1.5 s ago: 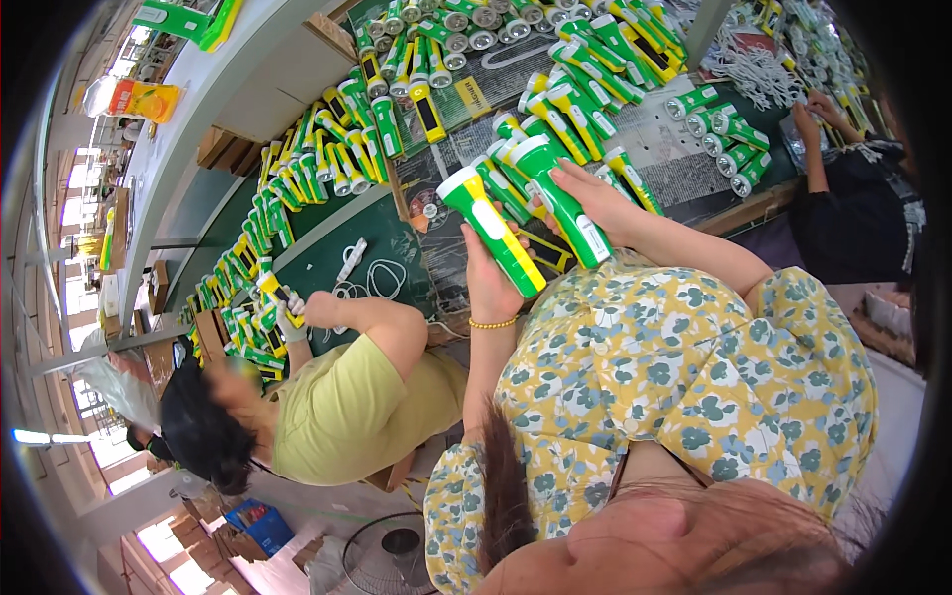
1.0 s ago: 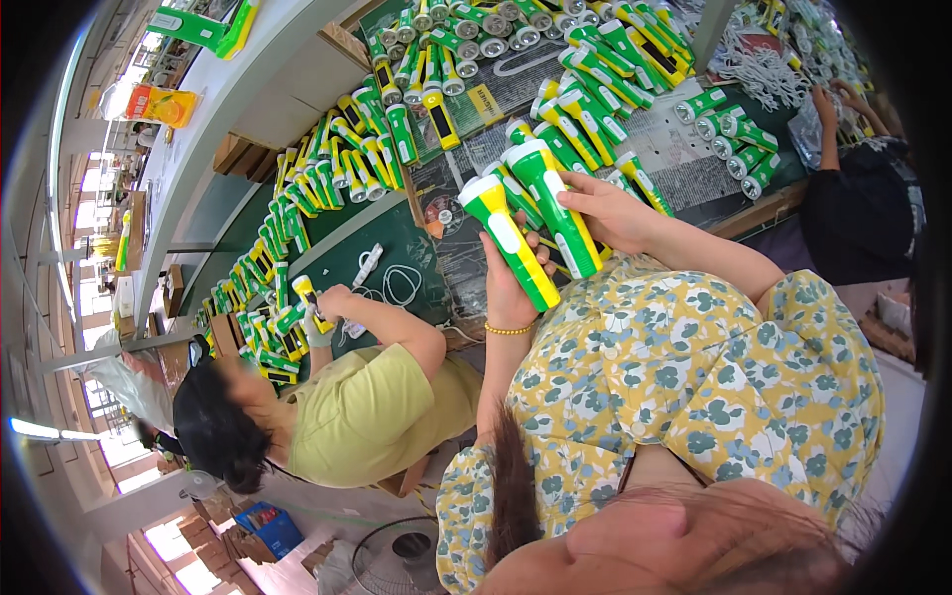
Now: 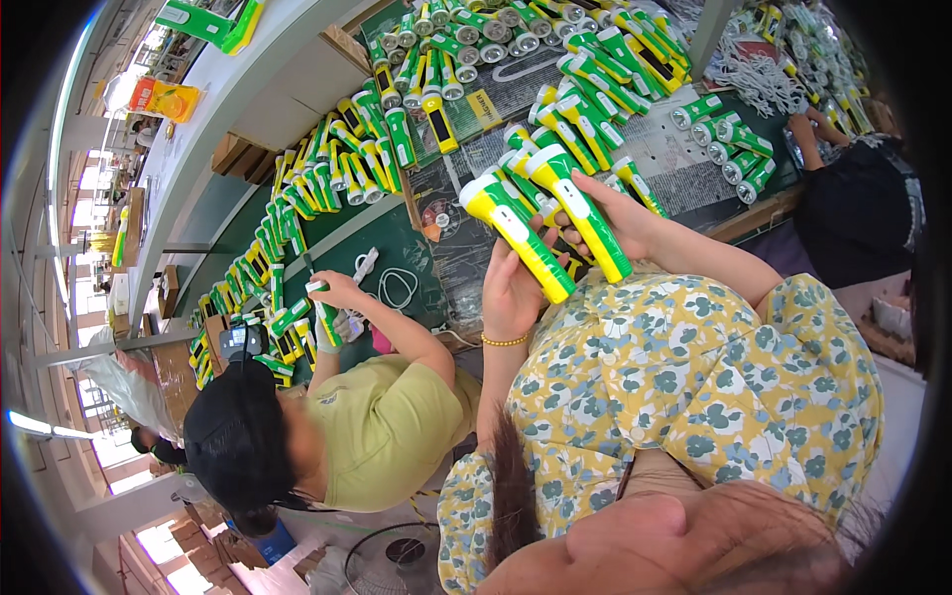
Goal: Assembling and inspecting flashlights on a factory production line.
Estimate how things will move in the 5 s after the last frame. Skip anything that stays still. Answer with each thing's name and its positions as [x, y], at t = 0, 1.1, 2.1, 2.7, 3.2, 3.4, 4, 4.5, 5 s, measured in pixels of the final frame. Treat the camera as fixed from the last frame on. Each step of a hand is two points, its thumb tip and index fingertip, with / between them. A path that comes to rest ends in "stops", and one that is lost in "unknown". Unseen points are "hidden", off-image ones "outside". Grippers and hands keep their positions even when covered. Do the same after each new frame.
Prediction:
green and yellow flashlight: [518, 238] [524, 245] [518, 246] [520, 245] [522, 242] [524, 240] [541, 248] [537, 244] [521, 217]
green and yellow flashlight: [579, 213] [574, 214] [573, 215] [575, 215] [573, 208] [573, 208] [578, 66] [589, 113] [588, 116]
left hand: [511, 252]/[520, 218] [535, 252]/[513, 223] [517, 257]/[501, 227] [520, 259]/[503, 226] [518, 252]/[505, 225] [520, 251]/[506, 224] [500, 259]/[496, 230] [509, 260]/[506, 234] [520, 228]/[496, 214]
right hand: [577, 172]/[551, 201] [575, 175]/[551, 194] [577, 175]/[545, 193] [579, 175]/[547, 191] [580, 168]/[547, 186] [580, 168]/[546, 186] [616, 39]/[586, 39] [602, 84]/[577, 83] [550, 135]/[560, 115]

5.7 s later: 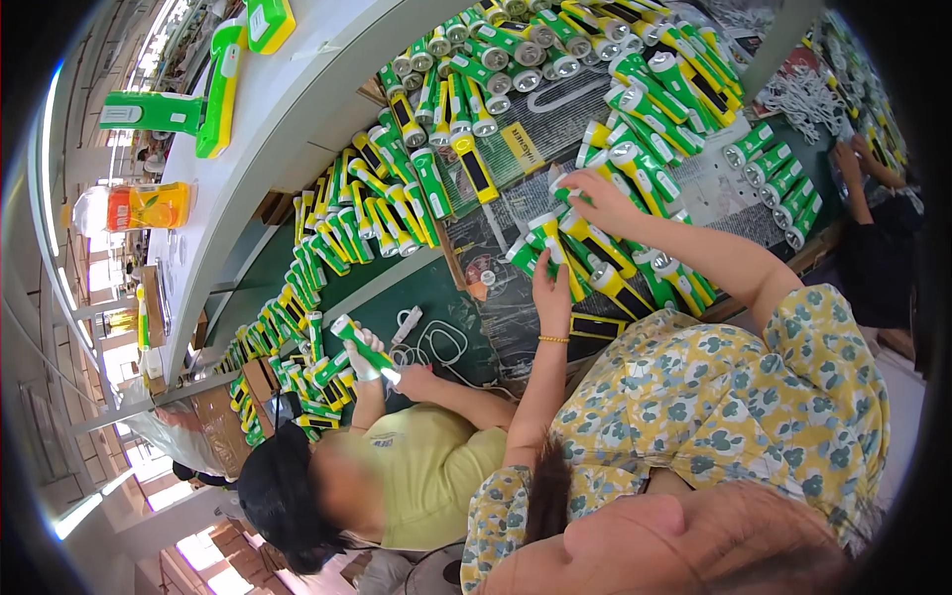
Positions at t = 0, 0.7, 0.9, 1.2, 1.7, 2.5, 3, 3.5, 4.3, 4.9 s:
green and yellow flashlight: [474, 167] [492, 171] [565, 190] [622, 219] [627, 236] [607, 247] [607, 249] [596, 260] stops
green and yellow flashlight: [431, 183] [435, 182] [466, 180] [499, 208] [537, 259] [548, 269] [553, 282] [552, 294] [550, 287] [553, 275]
left hand: [564, 267]/[547, 250] [457, 200]/[430, 197] [479, 205]/[454, 201] [517, 226]/[516, 217] [511, 268]/[548, 250] [520, 260]/[566, 253] [523, 276]/[560, 257] [516, 285]/[558, 266] [517, 277]/[557, 254] [539, 280]/[560, 252]
right hand: [574, 202]/[563, 187] [510, 214]/[508, 192] [588, 217]/[576, 181] [637, 233]/[610, 212] [625, 197]/[603, 230] [603, 216]/[578, 237] [604, 222]/[591, 242] [606, 242]/[576, 238] [595, 235]/[578, 238] [603, 227]/[579, 242]

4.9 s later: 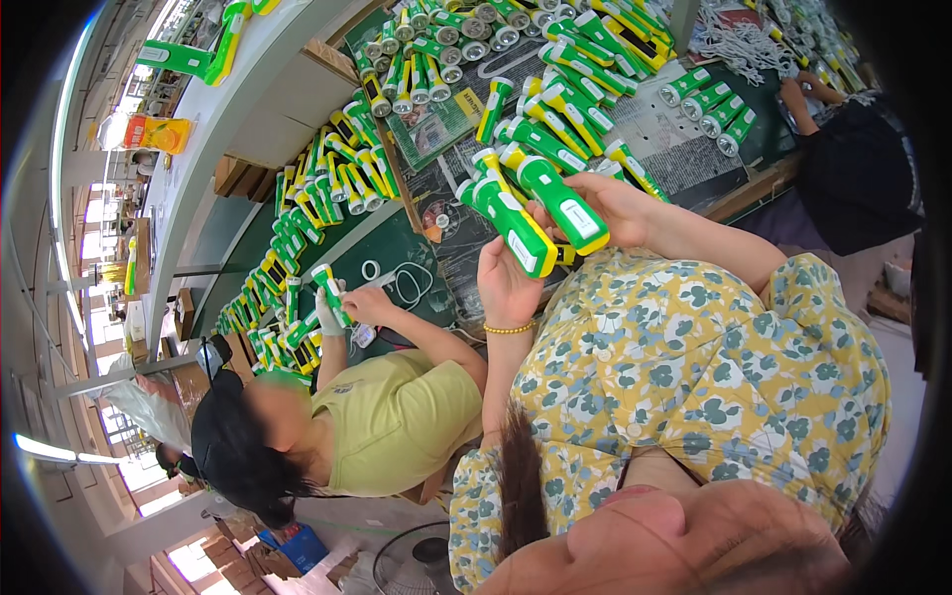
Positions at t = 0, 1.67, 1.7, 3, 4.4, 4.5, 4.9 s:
green and yellow flashlight: [562, 205] [569, 201] [569, 201] [574, 190] [634, 108] [626, 105] [587, 154]
green and yellow flashlight: [513, 228] [415, 253] [406, 248] [407, 234] [368, 276] [403, 259] [475, 238]
left hand: [499, 233]/[520, 204] [537, 251]/[492, 216] [536, 251]/[490, 217] [524, 238]/[495, 214] [491, 252]/[466, 235] [481, 255]/[453, 238] [484, 234]/[479, 231]
right hand: [565, 177]/[541, 194] [575, 165]/[540, 184] [576, 165]/[541, 184] [587, 157]/[553, 171] [618, 127]/[617, 65] [622, 118]/[611, 67] [581, 172]/[587, 134]

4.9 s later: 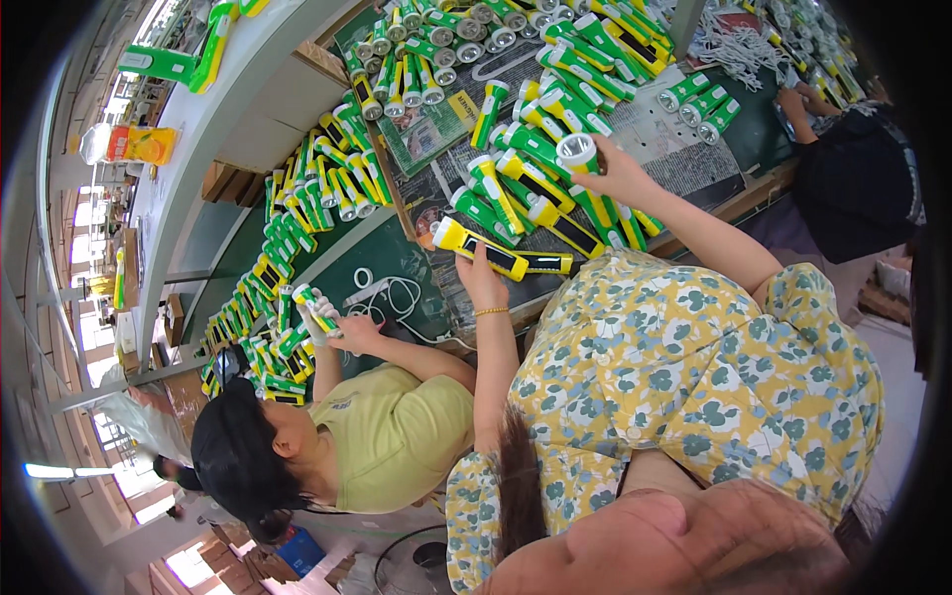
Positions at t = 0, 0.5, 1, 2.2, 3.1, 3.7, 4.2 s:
green and yellow flashlight: [583, 161] [627, 129] hidden [647, 170] stops
green and yellow flashlight: [479, 248] [510, 207] [518, 237] stops
green and yellow flashlight: hidden hidden hidden [532, 233] [526, 248] [537, 272] [541, 272]
left hand: [478, 240]/[473, 237] [497, 239]/[472, 228] [499, 290]/[477, 285] [484, 242]/[460, 209] [493, 251]/[476, 213] [471, 274]/[478, 223] [490, 269]/[497, 232]
right hand: [576, 178]/[582, 140] [615, 141]/[628, 109] [626, 161]/[648, 138] [561, 261]/[542, 216] [557, 280]/[532, 233] [560, 285]/[530, 247] [561, 280]/[534, 250]

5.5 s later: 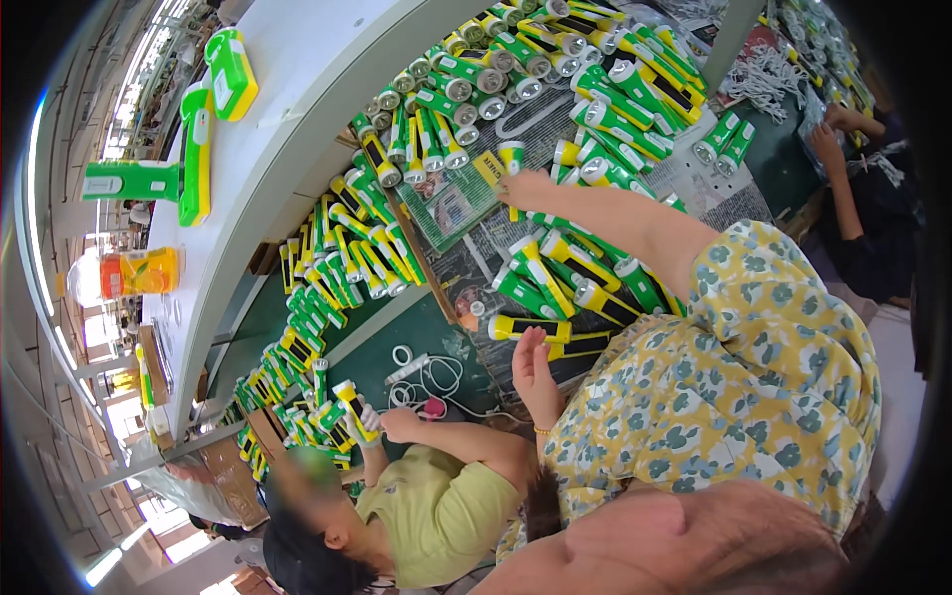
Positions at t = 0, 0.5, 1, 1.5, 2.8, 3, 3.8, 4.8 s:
green and yellow flashlight: [513, 176] [528, 282] [527, 297] [531, 306] [550, 294] [557, 290] [581, 275] [578, 294]
green and yellow flashlight: hidden hidden hidden hidden [460, 220] [460, 220] [456, 206] [512, 313]
left hand: [538, 347]/[530, 331] [527, 327]/[518, 309] [528, 335]/[554, 314] [548, 354]/[557, 323] [564, 340]/[548, 315] [537, 332]/[540, 313] [478, 225]/[452, 218] [485, 304]/[513, 295]
right hand: [503, 199]/[508, 188] [541, 297]/[542, 289] [540, 317]/[522, 247] [537, 313]/[513, 263] [544, 263]/[527, 269] [549, 254]/[532, 265] [580, 253]/[570, 266] [565, 266]/[555, 285]

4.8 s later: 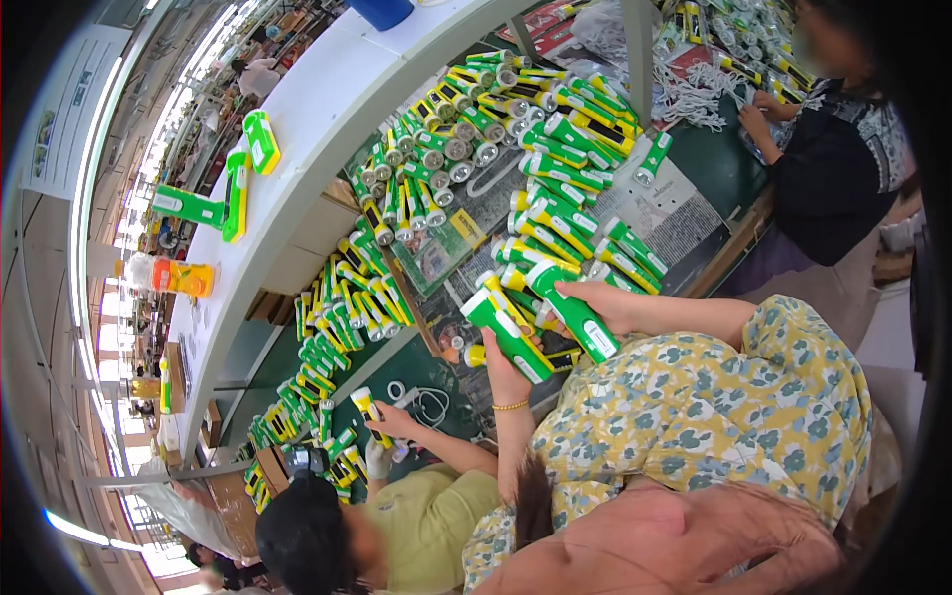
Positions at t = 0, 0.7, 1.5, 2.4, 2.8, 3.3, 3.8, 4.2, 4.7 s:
green and yellow flashlight: [573, 311] [553, 311] [560, 315] [559, 318] [561, 309] [542, 284] [546, 283] [565, 304] [553, 271]
green and yellow flashlight: [507, 336] [518, 356] [520, 363] [521, 364] [526, 361] [579, 354] [582, 374] [587, 376] [574, 359]
left hand: [484, 331]/[511, 320] [497, 344]/[520, 330] [495, 351]/[522, 333] [493, 353]/[518, 332] [532, 355]/[529, 333] [592, 365]/[573, 332] [591, 374]/[573, 349] [596, 372]/[577, 351] [593, 366]/[571, 329]
right hand: [558, 285]/[551, 306] [535, 289]/[537, 309] [543, 291]/[540, 306] [540, 296]/[538, 309] [551, 280]/[539, 293] [551, 283]/[530, 267] [559, 289]/[533, 254] [575, 316]/[546, 270] [562, 255]/[539, 249]

